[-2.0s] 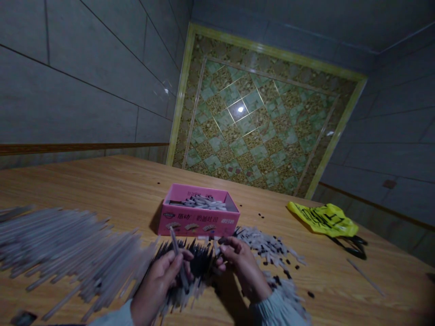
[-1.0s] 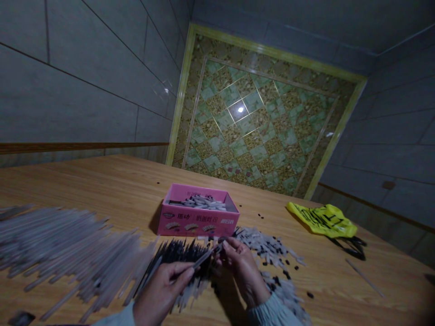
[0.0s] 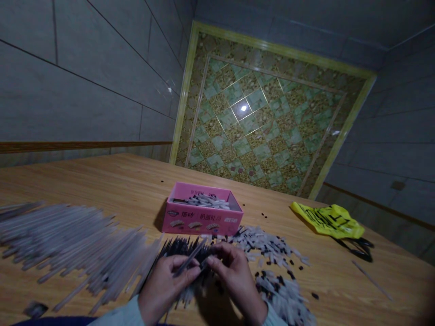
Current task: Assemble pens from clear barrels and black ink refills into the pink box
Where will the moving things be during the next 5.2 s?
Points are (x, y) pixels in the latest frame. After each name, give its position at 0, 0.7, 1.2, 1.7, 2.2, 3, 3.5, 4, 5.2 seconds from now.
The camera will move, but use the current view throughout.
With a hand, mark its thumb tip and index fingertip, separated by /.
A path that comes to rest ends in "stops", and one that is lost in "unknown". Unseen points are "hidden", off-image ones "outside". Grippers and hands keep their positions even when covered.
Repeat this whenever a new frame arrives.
clear pen barrel: (188, 261) (192, 260) (190, 259) (198, 271) (202, 262) (204, 264) (200, 257) (220, 203) hidden
left hand: (201, 268)/(201, 272) (203, 271)/(202, 274) (199, 271)/(197, 280) (199, 282)/(202, 283) (197, 265)/(203, 272) (195, 268)/(196, 284) (188, 255)/(195, 251) (161, 250)/(157, 255) (182, 244)/(180, 242)
right hand: (207, 259)/(207, 256) (206, 263)/(206, 263) (215, 255)/(216, 253) (227, 242)/(227, 244) (223, 246)/(223, 246) (217, 257)/(217, 261) (218, 247)/(217, 253) (234, 201)/(236, 201) (208, 291)/(202, 294)

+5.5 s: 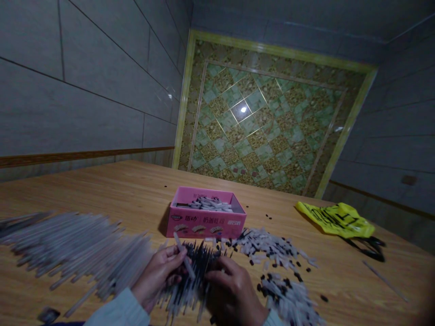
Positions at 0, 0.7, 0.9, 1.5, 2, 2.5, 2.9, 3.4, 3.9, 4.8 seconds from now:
black ink refill: hidden (220, 261) (219, 263) (211, 262) hidden hidden hidden hidden hidden hidden
left hand: (188, 250)/(188, 256) (186, 255)/(187, 252) (186, 255)/(189, 254) (188, 257)/(189, 254) (182, 254)/(183, 250) (184, 255)/(184, 251) (191, 258)/(190, 256) (194, 259)/(191, 258) stops
right hand: (215, 287)/(205, 281) (230, 268)/(225, 265) (228, 271)/(225, 266) (215, 269)/(211, 260) (231, 282)/(226, 281) (220, 266)/(215, 260) (216, 264)/(218, 256) (212, 270)/(214, 265) (213, 270)/(213, 270) (214, 267)/(216, 278)

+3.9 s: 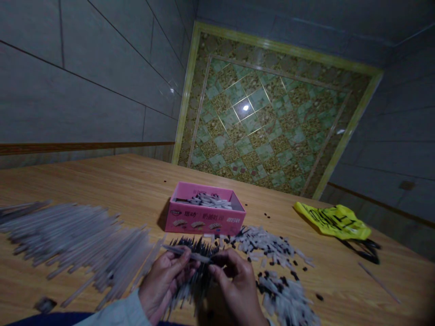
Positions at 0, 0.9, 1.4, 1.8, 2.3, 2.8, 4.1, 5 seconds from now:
clear pen barrel: (188, 254) (187, 254) (187, 254) (187, 254) (194, 247) (199, 256) (205, 262) (201, 270)
left hand: (194, 254)/(189, 250) (194, 252)/(188, 249) (197, 253)/(189, 250) (193, 251)/(190, 250) (192, 249)/(196, 250) (198, 255)/(200, 258) (200, 260)/(197, 276) (199, 272)/(203, 277)
right hand: (212, 266)/(212, 266) (213, 263)/(215, 274) (217, 256)/(220, 277) (221, 250)/(218, 279) (231, 263)/(229, 264) unknown

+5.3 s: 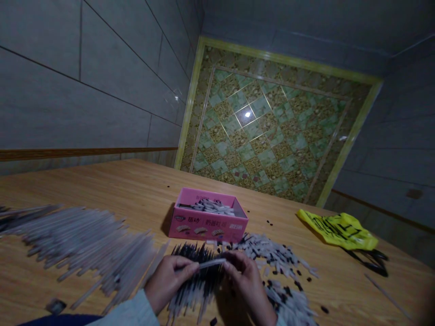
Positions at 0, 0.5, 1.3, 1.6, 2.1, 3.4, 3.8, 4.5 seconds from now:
clear pen barrel: (205, 264) (204, 273) (207, 269) (208, 265) (209, 270) (218, 205) hidden hidden
left hand: (199, 264)/(200, 271) (200, 271)/(200, 278) (202, 269)/(203, 279) (199, 260)/(198, 279) (203, 269)/(204, 278) (167, 242)/(172, 240) (161, 256)/(162, 252) (160, 255)/(159, 261)
right hand: (223, 263)/(222, 257) (223, 271)/(221, 268) (227, 266)/(225, 268) (225, 262)/(221, 254) (224, 263)/(221, 264) (233, 197)/(231, 196) (242, 219)/(246, 213) (224, 274)/(221, 267)

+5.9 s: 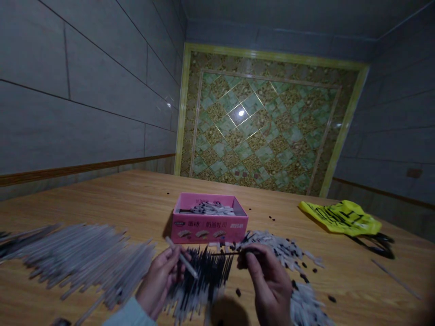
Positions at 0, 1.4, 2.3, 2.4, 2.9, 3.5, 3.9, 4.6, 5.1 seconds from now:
clear pen barrel: (182, 258) (193, 271) (194, 270) (196, 272) (197, 277) (199, 280) (199, 282) stops
black ink refill: (232, 254) (224, 262) hidden hidden hidden hidden hidden hidden hidden
left hand: (184, 249)/(187, 253) (196, 273)/(206, 270) (196, 273)/(205, 267) (197, 275)/(207, 270) (198, 279)/(207, 275) (198, 282)/(205, 284) (198, 284)/(205, 286) stops
right hand: (249, 257)/(245, 252) (234, 264)/(227, 264) (224, 286)/(216, 280) (226, 267)/(223, 260) (223, 274)/(225, 266) (220, 280)/(219, 278) (219, 281)/(217, 280) (220, 281)/(219, 286) (220, 280)/(221, 291)

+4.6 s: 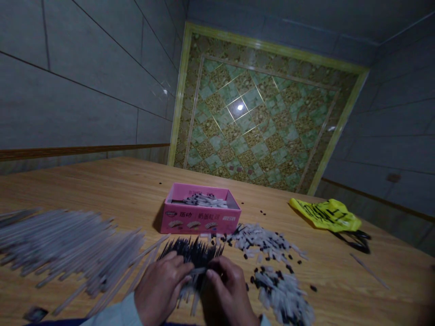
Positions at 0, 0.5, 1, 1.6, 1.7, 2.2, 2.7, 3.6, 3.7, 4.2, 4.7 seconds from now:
clear pen barrel: (189, 273) (190, 274) (191, 275) (184, 257) (178, 257) (179, 257) (180, 260) (179, 259) (180, 258) (181, 253) (180, 252)
left hand: (186, 275)/(193, 278) (186, 276)/(195, 277) (187, 276)/(197, 278) (190, 261)/(193, 255) (188, 253)/(192, 251) (184, 248)/(184, 248) (185, 250)/(185, 252) (185, 249)/(186, 252) (185, 250)/(186, 252) (181, 252)/(183, 248) (182, 249)/(182, 247)
right hand: (210, 271)/(209, 276) (210, 270)/(211, 281) (210, 270)/(212, 286) (223, 263)/(218, 267) (222, 271)/(215, 273) (216, 283)/(210, 282) (246, 275)/(246, 270) (224, 287)/(220, 282) (221, 282)/(217, 279) (219, 254)/(218, 250) (216, 255)/(215, 258)

